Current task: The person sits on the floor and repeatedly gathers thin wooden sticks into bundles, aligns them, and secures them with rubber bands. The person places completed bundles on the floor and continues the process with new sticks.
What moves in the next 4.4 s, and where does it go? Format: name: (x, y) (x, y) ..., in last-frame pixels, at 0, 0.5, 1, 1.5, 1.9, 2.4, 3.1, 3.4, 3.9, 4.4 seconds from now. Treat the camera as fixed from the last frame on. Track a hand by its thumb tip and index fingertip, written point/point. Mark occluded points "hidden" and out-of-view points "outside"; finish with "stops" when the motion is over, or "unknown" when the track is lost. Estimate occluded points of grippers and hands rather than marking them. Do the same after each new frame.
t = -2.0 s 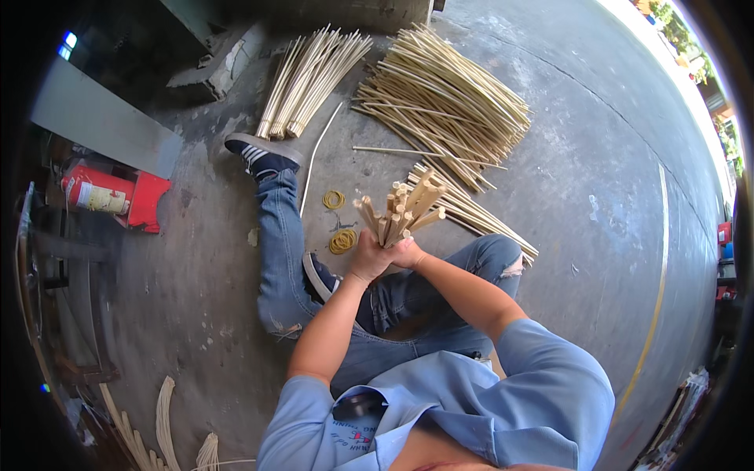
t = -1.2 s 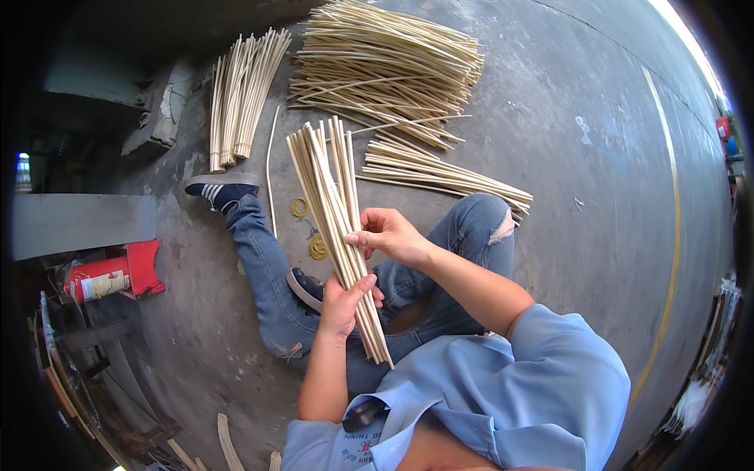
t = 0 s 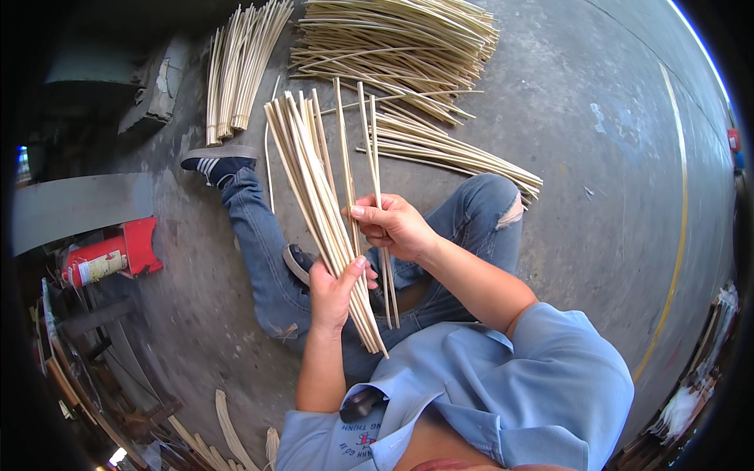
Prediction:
bundle of thin wooden sticks: (332, 221) (313, 218) (312, 217) (317, 217) (325, 220) (330, 224) (334, 220) (337, 219) (343, 215) (350, 211)
left hand: (360, 259)/(355, 252) (356, 272)/(355, 262) (355, 270)/(353, 260) (353, 261)/(350, 252) (355, 258)/(355, 255) (355, 256)/(355, 251) (351, 250)/(354, 243) (353, 257)/(351, 253) (337, 247)/(342, 249) (350, 246)/(354, 251)
right hand: (355, 207)/(350, 212) (354, 217)/(340, 220) (361, 202)/(334, 219) (377, 168)/(355, 184) (411, 146)/(379, 160) (383, 172)/(373, 184) (356, 200)/(354, 199) (335, 214)/(345, 213) (347, 200)/(348, 203) (343, 215)/(346, 218)

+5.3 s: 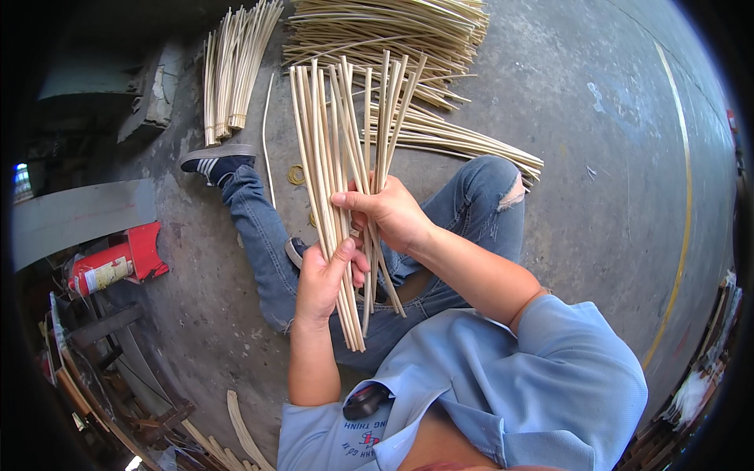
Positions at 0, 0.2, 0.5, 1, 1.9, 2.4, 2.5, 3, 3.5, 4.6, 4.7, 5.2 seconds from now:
bundle of thin wooden sticks: (349, 200) (348, 203) (352, 202) (358, 202) (366, 207) (359, 207) (359, 206) (364, 198) (354, 200) (206, 281) (203, 296) (256, 299)
left hand: (348, 239)/(358, 244) (341, 234)/(351, 237) (335, 236)/(346, 243) (331, 231)/(344, 236) (321, 229)/(328, 226) (340, 236)/(358, 247) (339, 236)/(358, 247) (329, 227)/(352, 233) (331, 226)/(349, 241) (241, 298)/(240, 294) (229, 302)/(227, 302) (268, 303)/(259, 309)
right hand: (338, 197)/(341, 199) (341, 192)/(342, 196) (337, 193)/(336, 193) (345, 187)/(344, 187) (344, 186)/(339, 187) (330, 198)/(332, 196) (332, 201)/(334, 200) (337, 188)/(334, 187) (335, 192)/(331, 190) (302, 226)/(295, 179) (395, 151)/(399, 108) (494, 151)/(496, 143)

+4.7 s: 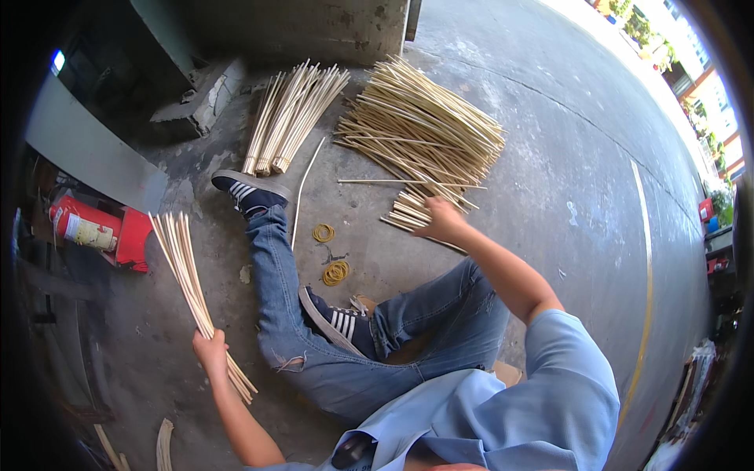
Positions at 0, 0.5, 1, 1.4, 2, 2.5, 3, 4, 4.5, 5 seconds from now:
bundle of thin wooden sticks: (198, 309) (241, 337) (242, 317) stops
bundle of thin wooden sticks: (430, 225) (441, 230) (468, 228) (484, 173) (434, 184) (340, 225) (332, 240) (369, 269) (361, 270) (371, 268)
single curved wooden stick: (299, 191) (299, 191) (299, 191) (295, 188) (248, 126) (209, 186) stops
left hand: (219, 327)/(215, 326) (250, 344)/(238, 348) (237, 288)/(235, 287) (290, 236)/(289, 239) (260, 201)/(255, 205) (306, 235)/(321, 219) (352, 262)/(357, 258) (377, 301)/(379, 300) (368, 298)/(369, 296) (378, 299)/(378, 299)
right hand: (413, 236)/(423, 202) (485, 252)/(487, 246) (505, 243)/(506, 238) (433, 205)/(439, 208) (397, 225)/(403, 230) (351, 295)/(356, 296) (358, 337)/(353, 335) (385, 260)/(385, 262) (385, 255)/(387, 260) (372, 271)/(376, 272)

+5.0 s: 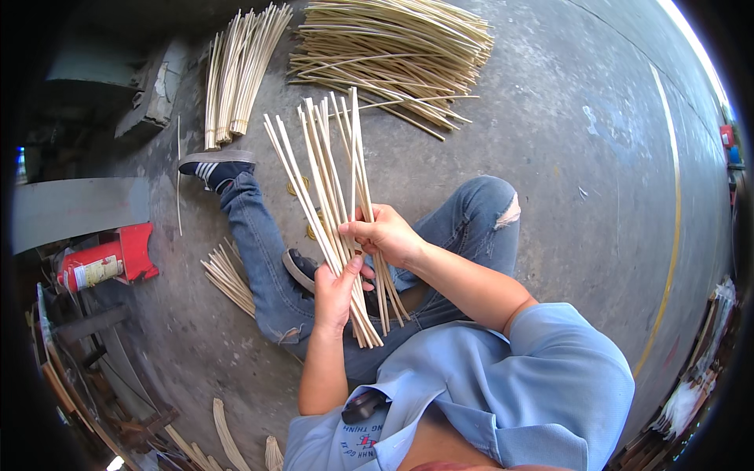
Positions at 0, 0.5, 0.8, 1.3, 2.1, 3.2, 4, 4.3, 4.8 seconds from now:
bundle of thin wooden sticks: (343, 224) (346, 220) (348, 225) (350, 220) (360, 221) (377, 222) (354, 236) (271, 250) (192, 315)
left hand: (358, 256)/(361, 254) (356, 257)/(358, 253) (343, 252)/(346, 254) (350, 260)/(353, 257) (343, 255)/(356, 261) (331, 258)/(349, 265) (345, 257)/(345, 269) (316, 288)/(291, 257) (226, 324)/(221, 322)
right hand: (343, 228)/(349, 227) (341, 224)/(345, 220) (345, 213)/(353, 217) (341, 217)/(344, 220) (348, 218)/(353, 219) (356, 206)/(345, 207) (339, 217)/(332, 205) (267, 235)/(273, 226) (325, 141)/(325, 81)

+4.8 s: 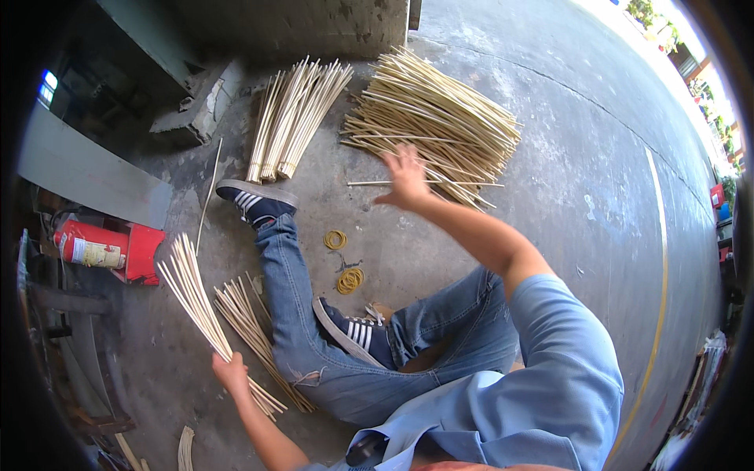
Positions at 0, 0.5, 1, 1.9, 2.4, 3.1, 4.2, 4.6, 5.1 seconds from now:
bundle of thin wooden sticks: (214, 332) (272, 313) (283, 343) stops
bundle of thin wooden sticks: (426, 183) (436, 166) (420, 164) (351, 224) (333, 243) (389, 260) (335, 272) (369, 260) (346, 249)
left hand: (235, 353)/(229, 349) (276, 331)/(251, 332) (243, 348)/(229, 349) (376, 217)/(365, 200) (382, 238)/(377, 243) (434, 264)/(416, 245) (402, 267)/(389, 262) (414, 261)/(408, 256) (363, 247)/(364, 257)
right hand: (374, 203)/(385, 148) (450, 173)/(456, 148) (443, 185)/(447, 181) (414, 257)/(407, 245) (393, 242)/(399, 173) (398, 285)/(386, 257) (381, 289)/(373, 272) (385, 278)/(382, 263) (387, 334)/(382, 329)

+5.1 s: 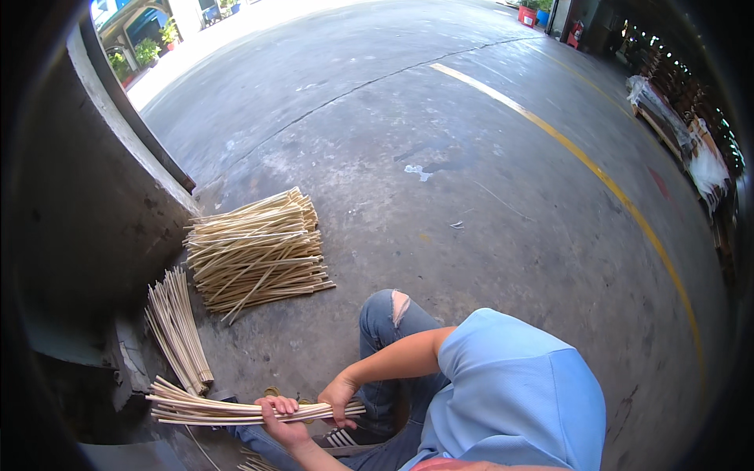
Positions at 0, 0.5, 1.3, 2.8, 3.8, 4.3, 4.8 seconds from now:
bundle of thin wooden sticks: (253, 412) (249, 394) (298, 393) (296, 403) (271, 436) (286, 407) (286, 418)
left hand: (260, 402)/(270, 406) (277, 396)/(276, 392) (327, 405)/(324, 404) (321, 412)/(327, 405) (283, 428)/(287, 424) (310, 413)/(318, 409) (300, 417)/(305, 412)
right hand: (346, 430)/(341, 429) (333, 427)/(330, 429) (299, 397)/(309, 394) (306, 407)/(311, 402) (294, 367)/(297, 374) (293, 402)/(297, 399) (297, 381)/(301, 383)

